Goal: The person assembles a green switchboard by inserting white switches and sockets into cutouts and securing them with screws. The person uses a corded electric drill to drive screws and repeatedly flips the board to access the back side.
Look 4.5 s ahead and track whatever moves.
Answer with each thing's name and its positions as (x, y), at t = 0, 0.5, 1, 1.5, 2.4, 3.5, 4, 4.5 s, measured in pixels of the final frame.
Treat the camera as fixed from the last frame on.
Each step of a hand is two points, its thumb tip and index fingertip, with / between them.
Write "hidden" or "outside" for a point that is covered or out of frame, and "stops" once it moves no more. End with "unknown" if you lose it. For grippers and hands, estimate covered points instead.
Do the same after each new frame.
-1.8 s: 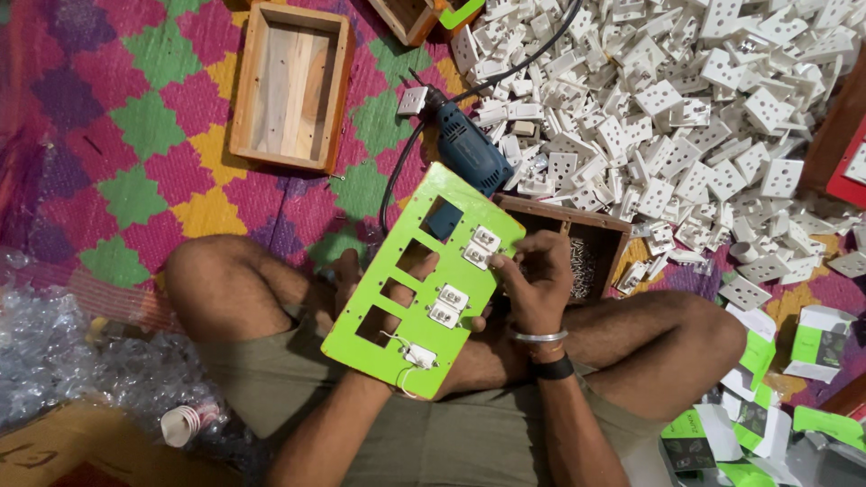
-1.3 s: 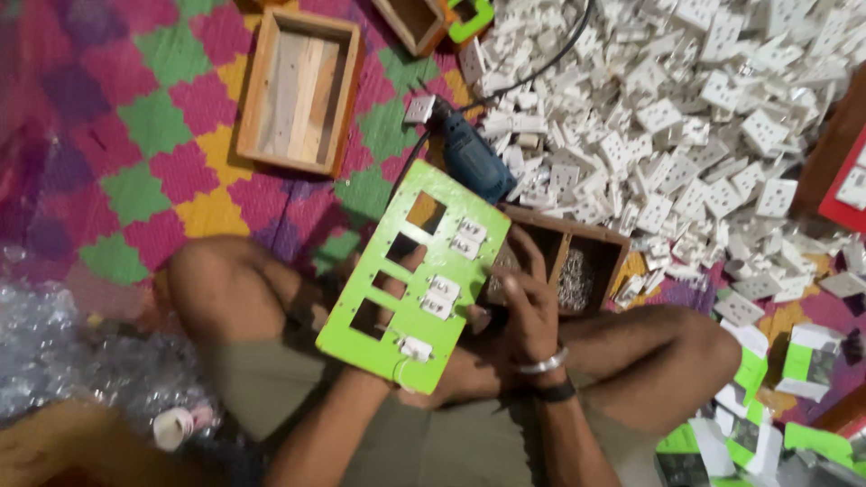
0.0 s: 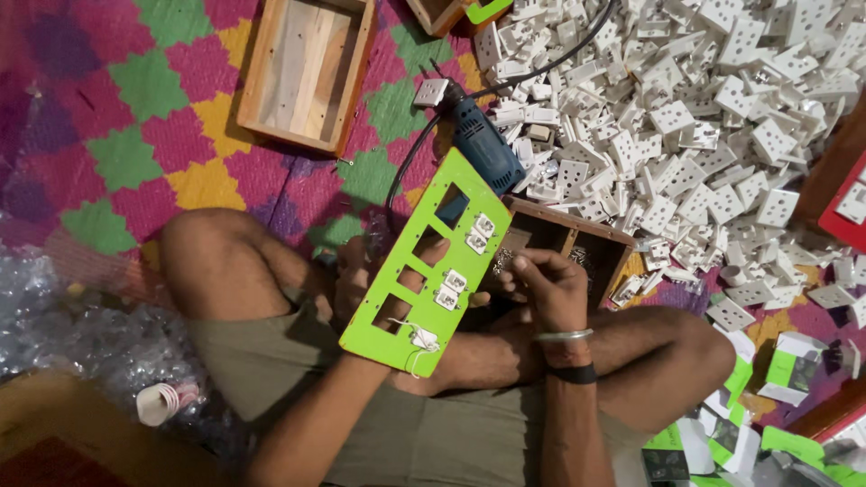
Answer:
green switchboard plate: (428, 264) (437, 266) (417, 259) (409, 257) (451, 289) (456, 290) (449, 290) (450, 297)
left hand: (444, 242)/(474, 239) (455, 246)/(477, 251) (424, 231)/(467, 235) (412, 236)/(449, 229) (472, 273)/(490, 259) (477, 275)/(491, 267) (473, 274)/(488, 264) (477, 281)/(494, 270)
right hand: (517, 260)/(516, 257) (504, 258)/(500, 255) (493, 277)/(488, 252) (515, 261)/(518, 256) (522, 262)/(524, 248) (517, 261)/(512, 250) (507, 259)/(511, 251) (514, 251)/(521, 249)

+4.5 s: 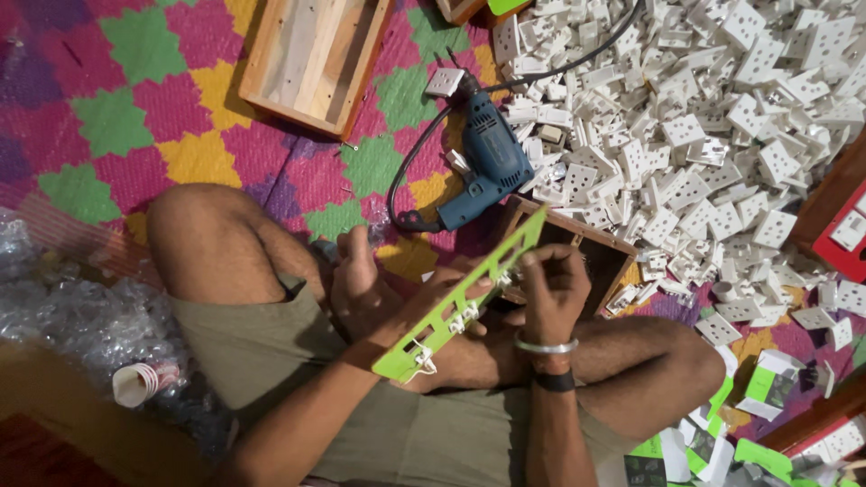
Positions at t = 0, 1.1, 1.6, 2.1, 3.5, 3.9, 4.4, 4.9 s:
green switchboard plate: (460, 296) (428, 273) (449, 279) (440, 276) (440, 298) (448, 299) (518, 265) (471, 186)
left hand: (491, 282)/(506, 272) (452, 256)/(461, 243) (464, 267)/(463, 268) (467, 257)/(471, 248) (475, 281)/(474, 276) (477, 278)/(475, 268) (462, 254)/(446, 195) (374, 162)/(426, 163)
right hand: (531, 254)/(538, 253) (504, 262)/(509, 256) (497, 267)/(497, 257) (483, 259)/(491, 254) (498, 261)/(505, 260) (507, 257)/(510, 254) (596, 269)/(576, 241) (427, 311)/(437, 268)

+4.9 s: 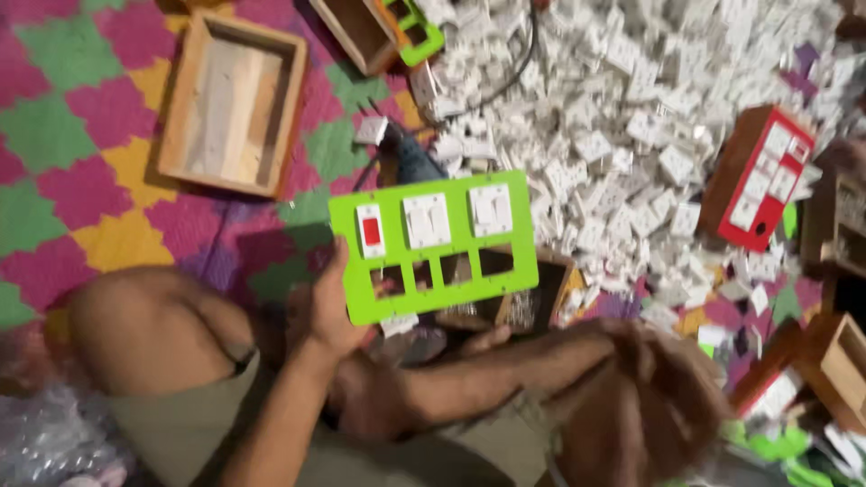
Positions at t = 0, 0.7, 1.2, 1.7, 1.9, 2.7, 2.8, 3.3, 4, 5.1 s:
green switchboard plate: (434, 245) (435, 250) (433, 242) (403, 231) (407, 224) (398, 248) (398, 248) (394, 243) (387, 251) (393, 254)
white five-pin socket: hidden (598, 156) (392, 289) (366, 279) (374, 274) (365, 290) (365, 290) (361, 287) (352, 291) (364, 293)
left hand: (340, 239)/(388, 229) (344, 246)/(389, 233) (348, 244)/(377, 221) (307, 249)/(348, 224) (313, 249)/(360, 225) (315, 258)/(342, 235) (315, 257)/(342, 235) (308, 255)/(342, 231) (308, 260)/(343, 242) (301, 260)/(343, 237)
right hand: (419, 385)/(421, 342) (586, 136)/(620, 114) (408, 300)/(409, 260) (481, 284)/(489, 277) (514, 293)/(518, 288) (443, 317)/(452, 335) (422, 320)/(439, 325) (390, 325)/(388, 319) (375, 317)/(374, 307) (502, 298)/(508, 298)

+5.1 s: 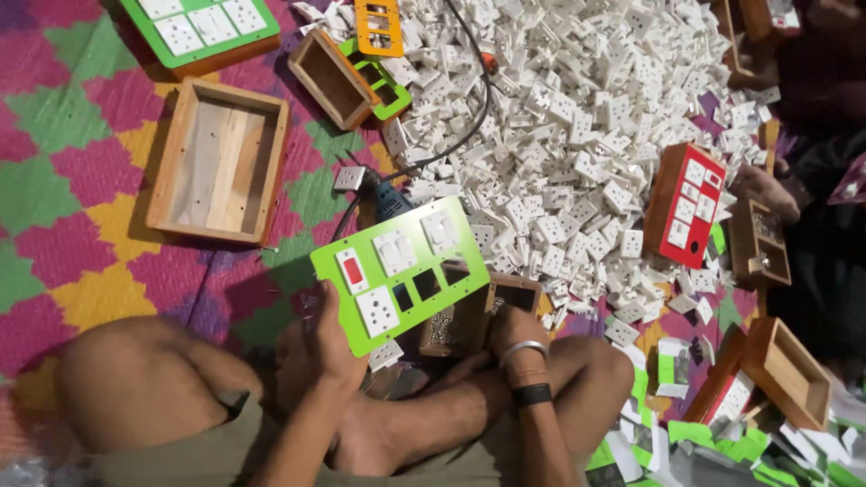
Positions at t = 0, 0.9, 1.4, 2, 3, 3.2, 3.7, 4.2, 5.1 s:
green switchboard plate: (402, 273) (408, 288) (402, 278) (375, 260) (363, 269) (364, 273) (391, 269) (413, 284) (414, 297)
white five-pin socket: (377, 311) (378, 329) (373, 319) (356, 304) (343, 311) (344, 314) (368, 311) (372, 327) (376, 340)
left hand: (322, 283)/(355, 262) (340, 299)/(365, 279) (328, 293)/(355, 274) (293, 283)/(330, 258) (279, 285)/(314, 257) (279, 287)/(316, 259) (311, 286)/(342, 264) (346, 302)/(370, 280) (348, 314)/(370, 292)
right hand: (495, 314)/(500, 314) (398, 326)/(399, 316) (438, 317)/(438, 309) (387, 322)/(384, 301) (341, 312)/(348, 286) (339, 309)/(339, 284) (395, 355)/(395, 349) (392, 316)/(387, 314) (386, 326)/(387, 351)

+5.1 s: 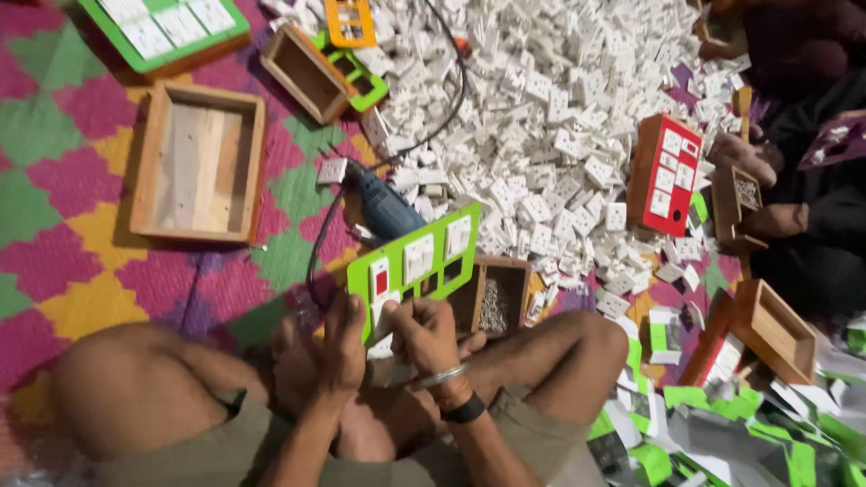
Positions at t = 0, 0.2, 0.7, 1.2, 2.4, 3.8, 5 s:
green switchboard plate: (417, 271) (404, 258) (470, 266) (429, 258) (419, 230) (407, 225) (406, 233)
white five-pin socket: (383, 315) (381, 302) (446, 313) (390, 286) (391, 270) (379, 268) (375, 273)
left hand: (354, 291)/(373, 270) (328, 286)/(352, 259) (443, 360)/(436, 301) (381, 303)/(383, 288) (385, 288)/(384, 275) (373, 285)/(370, 273) (369, 289)/(366, 275)
right hand: (392, 302)/(394, 327) (424, 302)/(422, 326) (505, 281)/(494, 271) (465, 239)/(467, 250) (412, 279)/(410, 274) (384, 294)/(403, 268) (393, 286)/(399, 275)

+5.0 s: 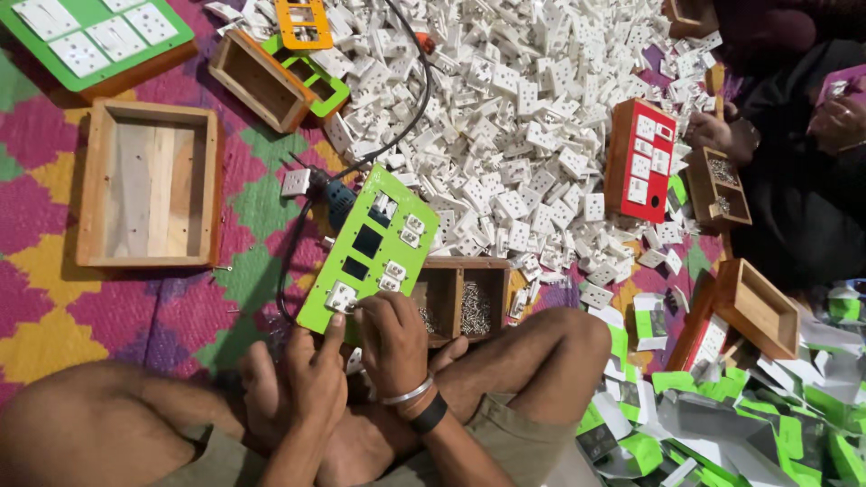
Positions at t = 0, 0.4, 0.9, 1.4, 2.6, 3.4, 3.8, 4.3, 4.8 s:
green switchboard plate: (372, 253) (372, 252) (372, 257) (370, 259) (372, 253) (339, 244) (347, 247) (403, 267) (395, 272)
white five-pin socket: (342, 298) (343, 298) (342, 302) (339, 304) (344, 301) (314, 287) (325, 285) (367, 309) (361, 312)
left hand: (336, 316)/(333, 301) (338, 317)/(337, 300) (337, 320)/(336, 306) (336, 322)/(334, 307) (340, 321)/(339, 311) (312, 310)/(309, 295) (323, 304)/(326, 296) (357, 325)/(357, 298) (350, 328)/(350, 296)
right hand: (357, 315)/(363, 303) (358, 311)/(365, 306) (359, 315)/(361, 310) (357, 317)/(359, 310) (349, 328)/(365, 311) (393, 301)/(404, 301) (406, 308)/(411, 303) (377, 304)/(379, 296) (369, 303)/(371, 296)

